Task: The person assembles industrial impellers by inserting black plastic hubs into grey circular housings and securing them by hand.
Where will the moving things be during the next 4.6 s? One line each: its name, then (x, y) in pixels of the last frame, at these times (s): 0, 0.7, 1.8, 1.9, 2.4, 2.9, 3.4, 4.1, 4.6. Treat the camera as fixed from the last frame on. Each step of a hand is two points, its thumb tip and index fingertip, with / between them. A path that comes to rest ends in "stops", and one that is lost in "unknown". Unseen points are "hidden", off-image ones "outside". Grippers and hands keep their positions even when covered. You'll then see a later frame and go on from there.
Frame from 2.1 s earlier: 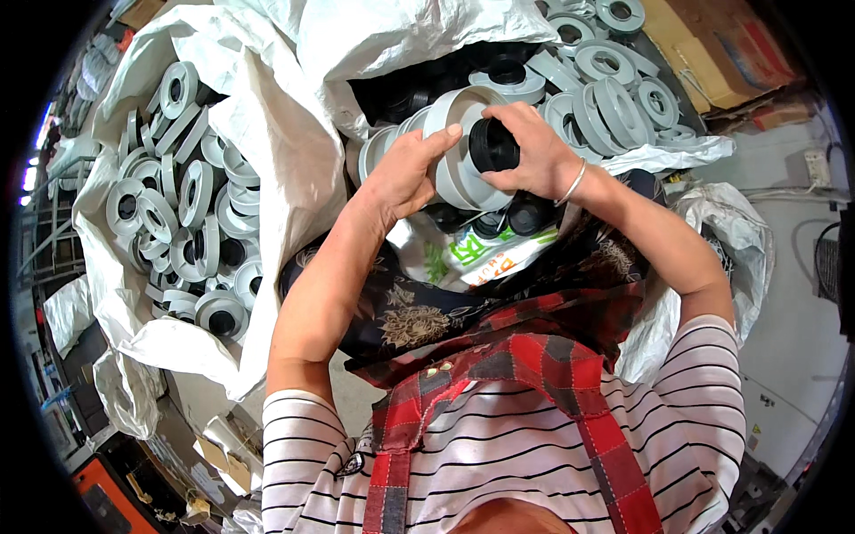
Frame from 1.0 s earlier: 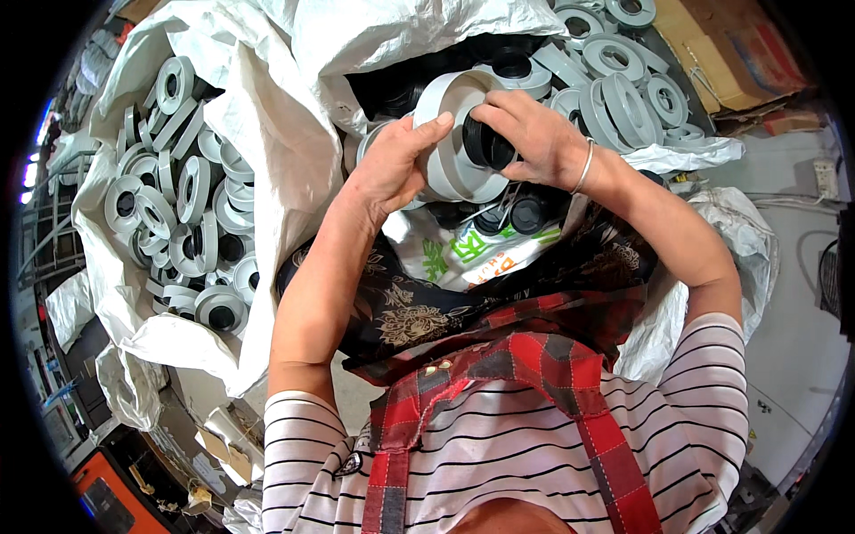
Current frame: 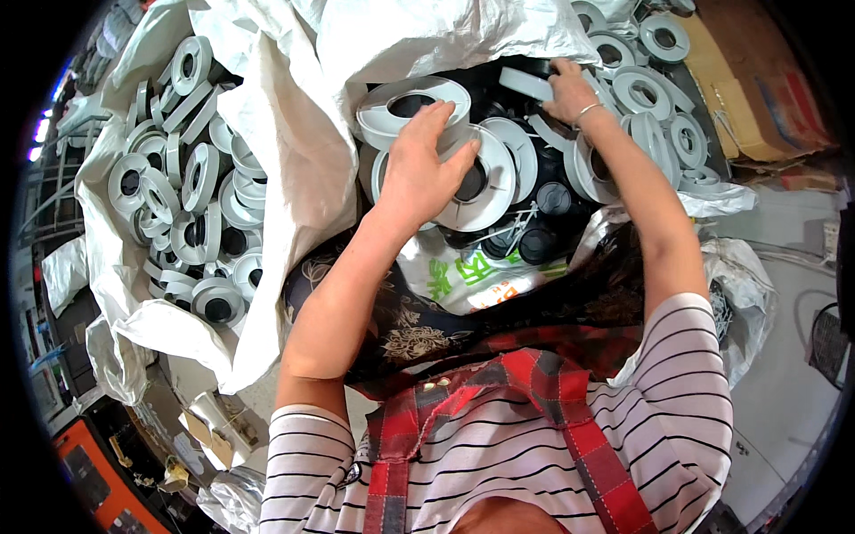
grey circular housing: (414, 109) (390, 119) (390, 119) (390, 119) (390, 119) (390, 119) (390, 119) hidden hidden
grey circular housing: (528, 84) (521, 142) (448, 111) (470, 120) (496, 158) (503, 156) (410, 87) (411, 97) (411, 97)
black plastic hub: hidden hidden (546, 106) (540, 103) (524, 156) (527, 154) (409, 85) (408, 95) (408, 95)
left hand: (471, 145)/(447, 105) (471, 116)/(484, 115) (449, 100)/(458, 105) (459, 104)/(475, 110) (480, 123)/(495, 132) (491, 130)/(508, 130) (453, 132)/(420, 84) (516, 155)/(510, 154) (521, 116)/(510, 111)
right hand: (547, 101)/(549, 82) (626, 108)/(590, 120) (558, 99)/(559, 94) (553, 92)/(553, 87) (536, 182)/(515, 120) (535, 181)/(518, 116) (549, 136)/(563, 122) (542, 149)/(537, 134) (553, 181)/(554, 167)

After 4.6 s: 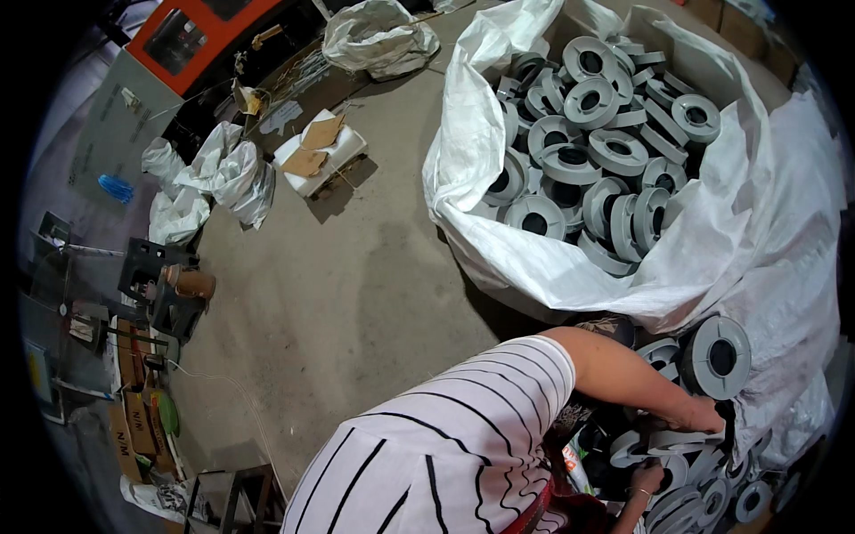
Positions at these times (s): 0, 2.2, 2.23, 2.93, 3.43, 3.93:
left hand: (711, 438)/(708, 426) (701, 450)/(698, 446) (699, 449)/(696, 445) (710, 437)/(697, 444) (700, 453)/(698, 446) (702, 432)/(691, 433)
right hand: (641, 464)/(651, 461) (692, 458)/(672, 466) (693, 458)/(671, 466) (664, 473)/(703, 451) (706, 458)/(685, 457) (668, 466)/(704, 445)

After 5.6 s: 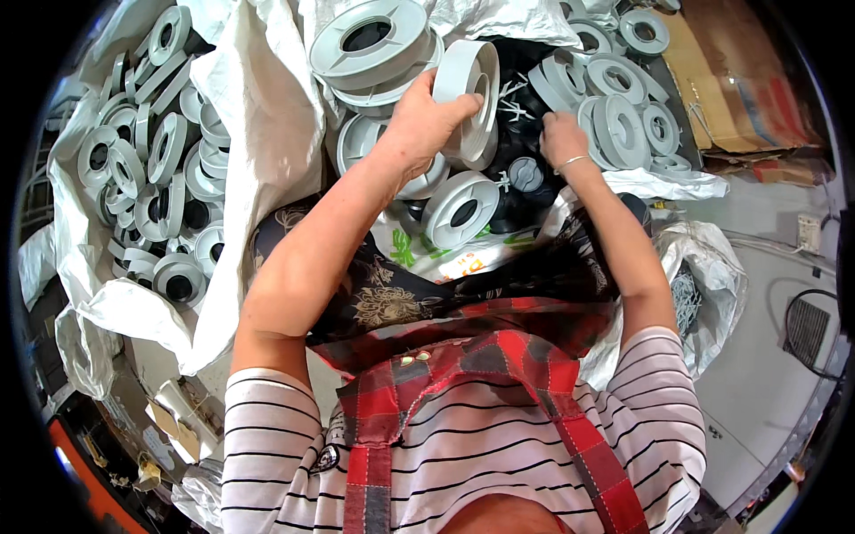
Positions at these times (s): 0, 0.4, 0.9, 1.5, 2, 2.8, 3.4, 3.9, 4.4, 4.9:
grey circular housing: (469, 103) (497, 114) (498, 121) (512, 193) (516, 228) stops
black plastic hub: hidden (521, 112) (521, 122) (511, 191) (510, 219) stops
grey circular housing: (620, 131) (620, 131) (620, 131) (631, 132) (494, 104) (505, 127) (496, 112) (508, 163) stops
black plastic hub: hidden hidden hidden hidden hidden (525, 131) (516, 117) (510, 158) (508, 151) (508, 151)
grey circular housing: hidden hidden hidden hidden hidden (585, 77) (585, 77) (576, 79) (481, 96) (475, 95)
left hand: (484, 92)/(480, 89) (490, 85)/(503, 98) (499, 99)/(513, 108) (520, 206)/(513, 155) (479, 102)/(482, 98) (500, 106)/(512, 116) (512, 116)/(507, 112) (530, 174)/(512, 152) (495, 90)/(491, 101) (496, 87)/(494, 107)
right hand: (553, 137)/(554, 132) (519, 116)/(532, 100) (524, 136)/(532, 127) (609, 119)/(629, 123) (527, 165)/(545, 149) (530, 165)/(528, 102) (521, 140)/(530, 149) (566, 87)/(575, 87) (529, 110)/(530, 110) (536, 106)/(532, 98)

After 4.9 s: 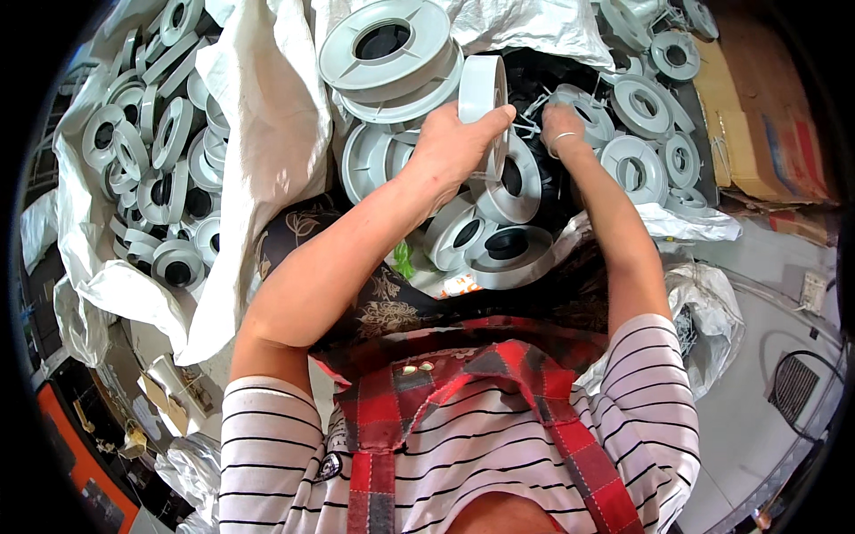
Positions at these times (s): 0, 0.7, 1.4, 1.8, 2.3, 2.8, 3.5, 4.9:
grey circular housing: (509, 180) (509, 180) (509, 180) (509, 180) (509, 180) (509, 180) (509, 180) (488, 174)
grey circular housing: (484, 117) (525, 137) (519, 166) (521, 170) (524, 209) (531, 200) (531, 200) (514, 186)
black plastic hub: hidden (553, 137) (541, 169) (543, 172) (520, 205) (535, 194) (535, 194) hidden
grey circular housing: (583, 115) (583, 115) (583, 115) (583, 115) (578, 114) (509, 115) (519, 119) (542, 178)
black plastic hub: hidden hidden hidden hidden hidden hidden (544, 120) (557, 171)
left hand: (507, 111)/(502, 132) (514, 107)/(535, 124) (517, 128)/(533, 149) (524, 130)/(537, 153) (536, 235)/(528, 195) (517, 96)/(514, 106) (524, 107)/(535, 117) (499, 153)/(455, 150)
right hand: (549, 121)/(546, 113) (569, 131)/(570, 131) (557, 187)/(534, 156) (559, 195)/(538, 149) (580, 130)/(589, 112) (552, 154)/(546, 114) (546, 151)/(555, 112) (567, 170)/(573, 163)

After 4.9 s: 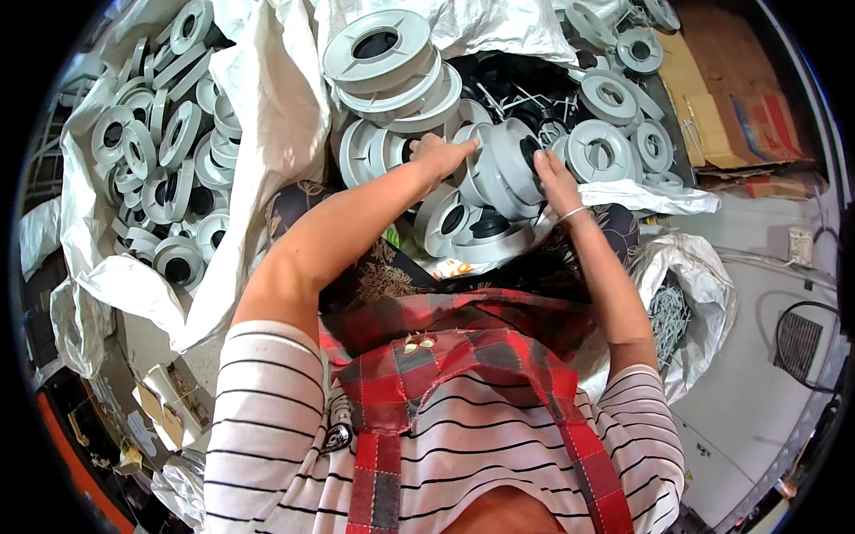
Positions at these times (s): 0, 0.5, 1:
grey circular housing: (470, 163) (497, 124) (66, 160)
grey circular housing: (494, 174) (514, 187) (96, 144)
grey circular housing: (518, 162) (537, 173) (116, 108)
black plastic hub: (533, 158) (387, 100) (129, 85)
left hand: (479, 144)/(439, 147) (502, 169)/(487, 163) (87, 188)/(72, 193)
right hand: (541, 153)/(548, 153) (567, 181)/(549, 170) (205, 96)/(242, 9)

